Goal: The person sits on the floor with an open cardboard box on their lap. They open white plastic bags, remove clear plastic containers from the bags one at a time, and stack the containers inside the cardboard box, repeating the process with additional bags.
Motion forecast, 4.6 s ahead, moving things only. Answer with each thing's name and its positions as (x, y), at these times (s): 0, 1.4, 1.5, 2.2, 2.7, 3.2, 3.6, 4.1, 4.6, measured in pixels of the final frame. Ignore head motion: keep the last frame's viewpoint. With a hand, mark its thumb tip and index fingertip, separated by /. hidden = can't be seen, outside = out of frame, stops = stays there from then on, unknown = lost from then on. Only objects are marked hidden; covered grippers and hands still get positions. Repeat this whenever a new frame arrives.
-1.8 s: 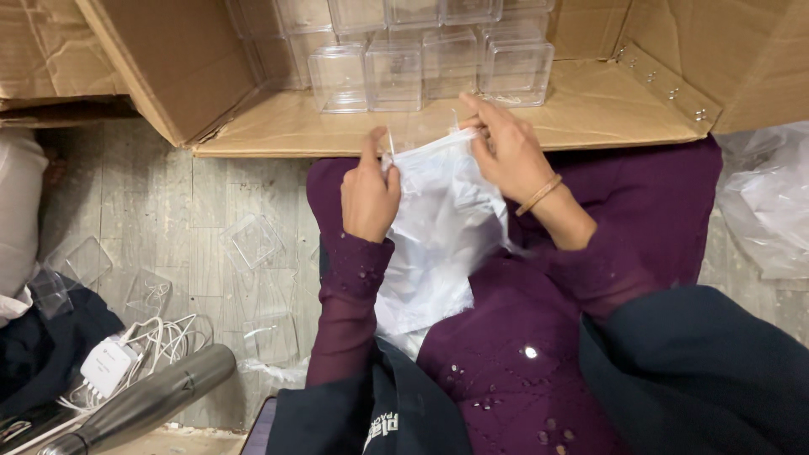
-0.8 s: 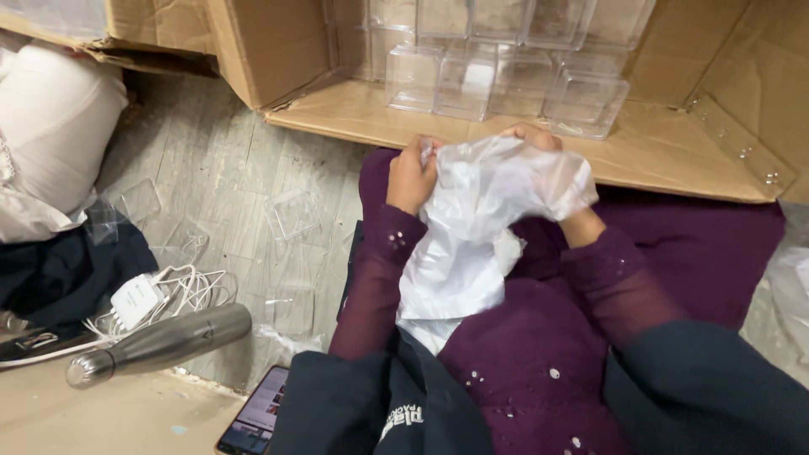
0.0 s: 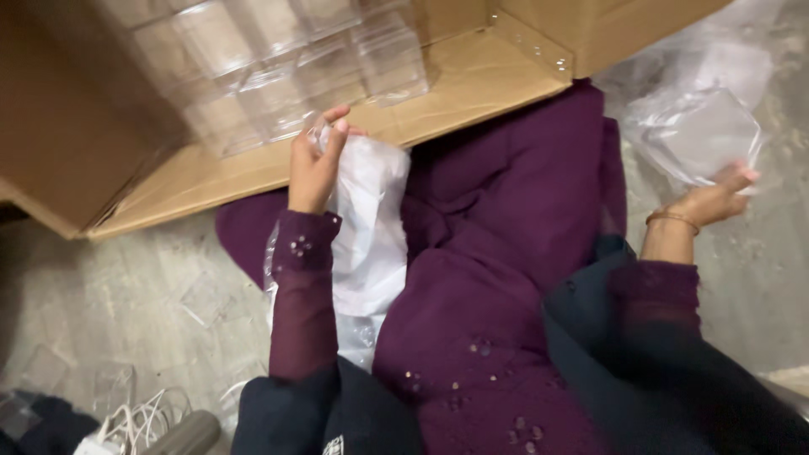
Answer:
bunch of white plastic bags: (369, 215) (384, 221) (392, 213) (410, 201) (396, 167) (428, 163) (440, 220) (436, 181) (441, 184)
clear plastic container: (392, 63) (392, 63) (392, 63) (392, 63) (396, 70) (441, 102) (467, 144) (681, 130) hidden
thin translucent plastic bag: hidden hidden hidden hidden (407, 105) (448, 130) (473, 157) (677, 129) hidden
left hand: (343, 123)/(348, 110) (339, 125)/(366, 125) (357, 120)/(384, 122) (394, 122)/(384, 125) (362, 85)/(354, 82) (386, 97)/(393, 92) (435, 119)/(423, 110) (422, 90)/(430, 92) (423, 98)/(433, 87)
right hand: (759, 160)/(739, 152) (712, 79)/(707, 72) (620, 89)/(612, 89) (429, 120)/(423, 115) (435, 35)/(426, 34) (480, 67)/(474, 62) (501, 119)/(482, 125) (724, 142)/(714, 136) (453, 149)/(452, 133)

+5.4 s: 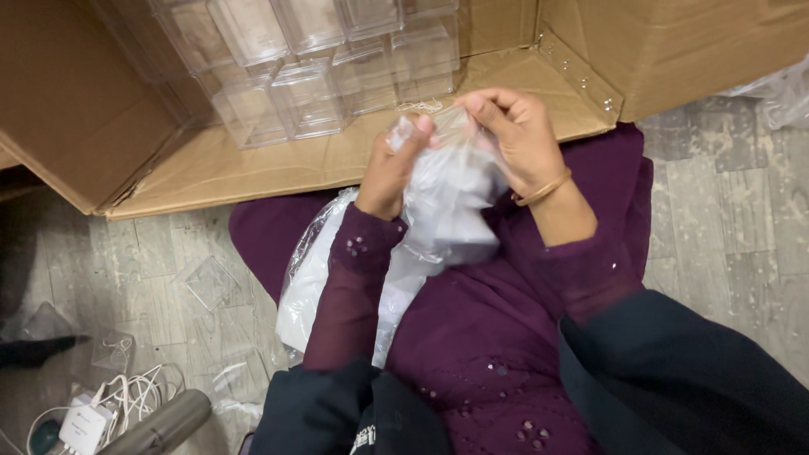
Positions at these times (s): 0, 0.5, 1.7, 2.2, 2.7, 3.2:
bunch of white plastic bags: (449, 202) (349, 165) (354, 200) (292, 214) (328, 220) (345, 226)
clear plastic container: (307, 99) (321, 98) (360, 145) (717, 125) hidden hidden
thin translucent plastic bag: (455, 152) (347, 120) (360, 161) (717, 123) hidden hidden
left hand: (415, 122)/(424, 126) (296, 105)/(288, 102) (330, 101)/(332, 92) (224, 123)/(233, 112) (282, 129)/(293, 116) (301, 156)/(296, 154)
right hand: (471, 108)/(465, 123) (352, 71)/(347, 65) (402, 156)/(376, 124) (759, 136)/(747, 129) (364, 115)/(345, 83) (330, 145)/(328, 140)

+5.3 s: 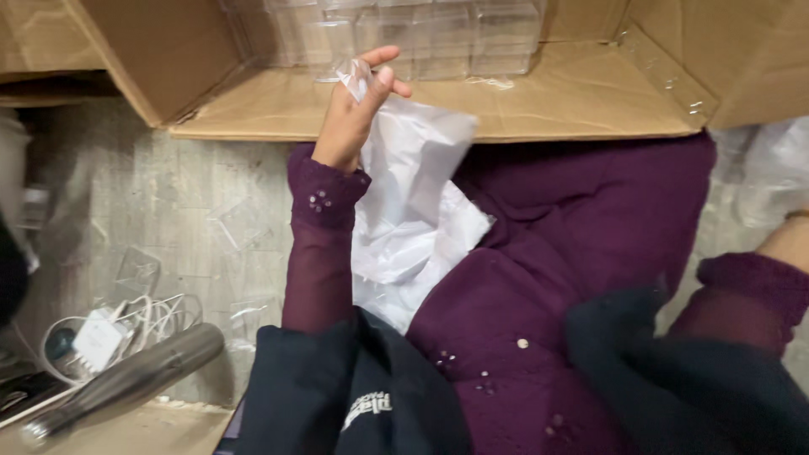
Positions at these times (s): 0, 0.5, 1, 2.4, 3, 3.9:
bunch of white plastic bags: (404, 171) (422, 186) (389, 160) (451, 151) (489, 150) (474, 202)
clear plastic container: hidden hidden hidden hidden (523, 44) (535, 135)
thin translucent plastic bag: hidden hidden hidden (453, 98) (538, 73) (536, 167)
left hand: (388, 74)/(394, 52) (406, 83)/(422, 71) (326, 26)/(352, 14) (435, 57)/(443, 54) (484, 20)/outside (489, 94)/(473, 100)

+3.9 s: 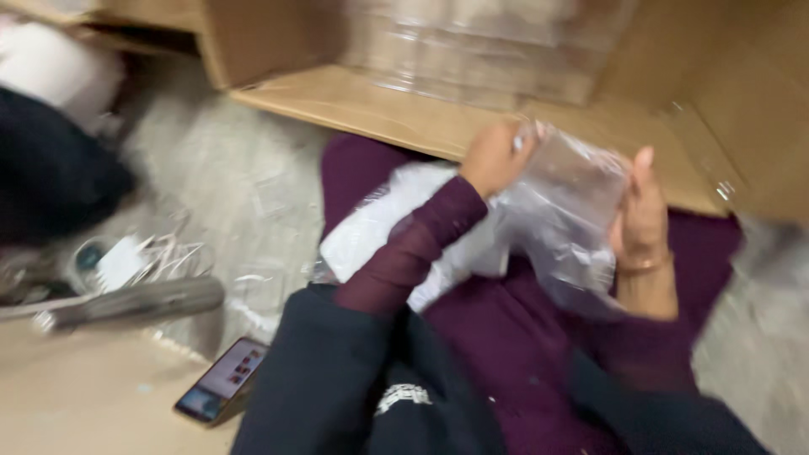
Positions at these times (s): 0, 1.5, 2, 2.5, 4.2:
bunch of white plastic bags: (499, 234) (393, 162) (414, 174) (413, 174) (180, 78)
left hand: (539, 134)/(523, 136) (353, 83)/(350, 73) (396, 93)/(391, 88) (386, 99)/(387, 88) outside

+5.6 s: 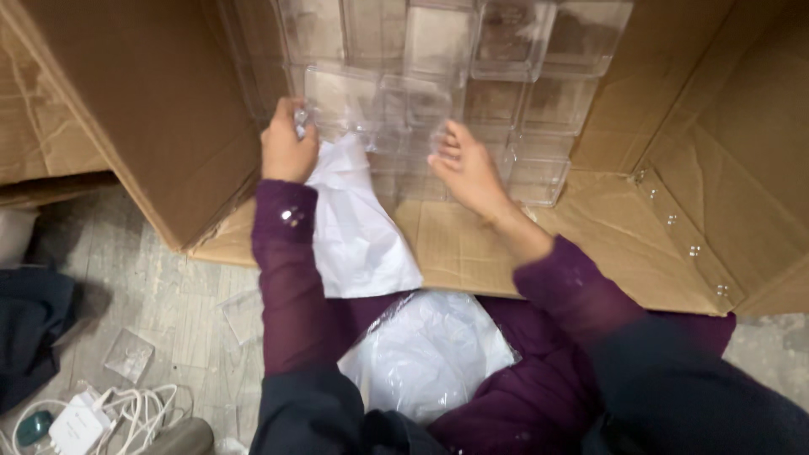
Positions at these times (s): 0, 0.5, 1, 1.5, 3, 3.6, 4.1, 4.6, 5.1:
bunch of white plastic bags: (358, 221) (360, 260) (394, 210) (412, 201) (386, 143) (373, 133) (385, 100) (363, 99) (372, 236)
pair of clear plastic containers: (379, 104) (396, 175) (409, 182) (409, 182) (409, 182) (409, 182) (409, 182) (409, 182) hidden
row of four clear plastic containers: hidden hidden hidden hidden outside outside outside (521, 7) (457, 202)
left hand: (308, 130)/(300, 112) (354, 189)/(342, 167) (408, 106)/(383, 68) (431, 107)/(419, 67) (360, 14)/outside (335, 26)/outside outside (355, 11)/outside (350, 180)/(321, 162)
right hand: (437, 162)/(450, 125) (442, 203)/(449, 175) (537, 75)/(596, 12) (510, 147)/(527, 90) (613, 43)/(639, 16) (596, 2)/outside (594, 17)/(604, 9) (630, 76)/(660, 33) (545, 226)/(581, 180)

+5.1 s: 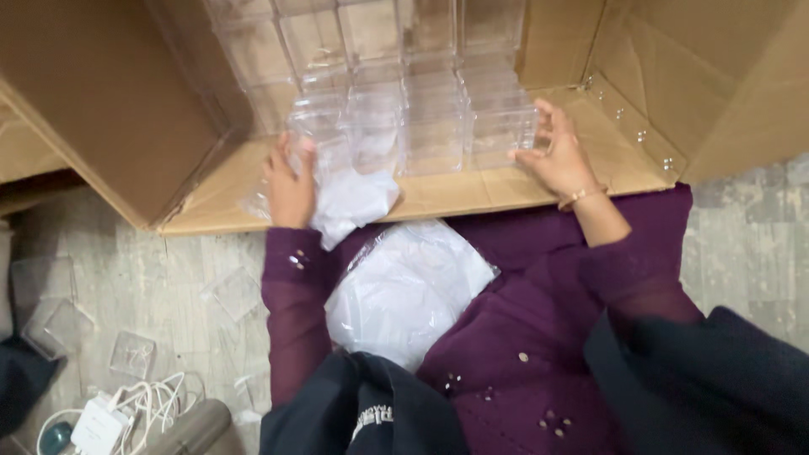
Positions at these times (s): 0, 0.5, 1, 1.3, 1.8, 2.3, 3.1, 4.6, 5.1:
bunch of white plastic bags: (348, 202) (313, 180) (325, 191) (318, 197) (264, 167) (276, 86) (291, 96) (261, 135) (235, 204)
row of four clear plastic containers: hidden hidden hidden hidden outside outside outside (422, 5) (419, 154)
left hand: (312, 149)/(281, 138) (263, 149)/(258, 132) (309, 169)/(297, 150) (291, 176)/(284, 151) (224, 102)/(199, 88) (298, 10)/outside (241, 15)/(207, 3) (260, 49)/(224, 32) (313, 183)/(289, 164)
right hand: (512, 159)/(538, 106) (514, 148)/(535, 97) (510, 158)/(523, 102) (527, 149)/(545, 98) (551, 17)/outside outside outside (558, 29)/outside (521, 171)/(545, 126)

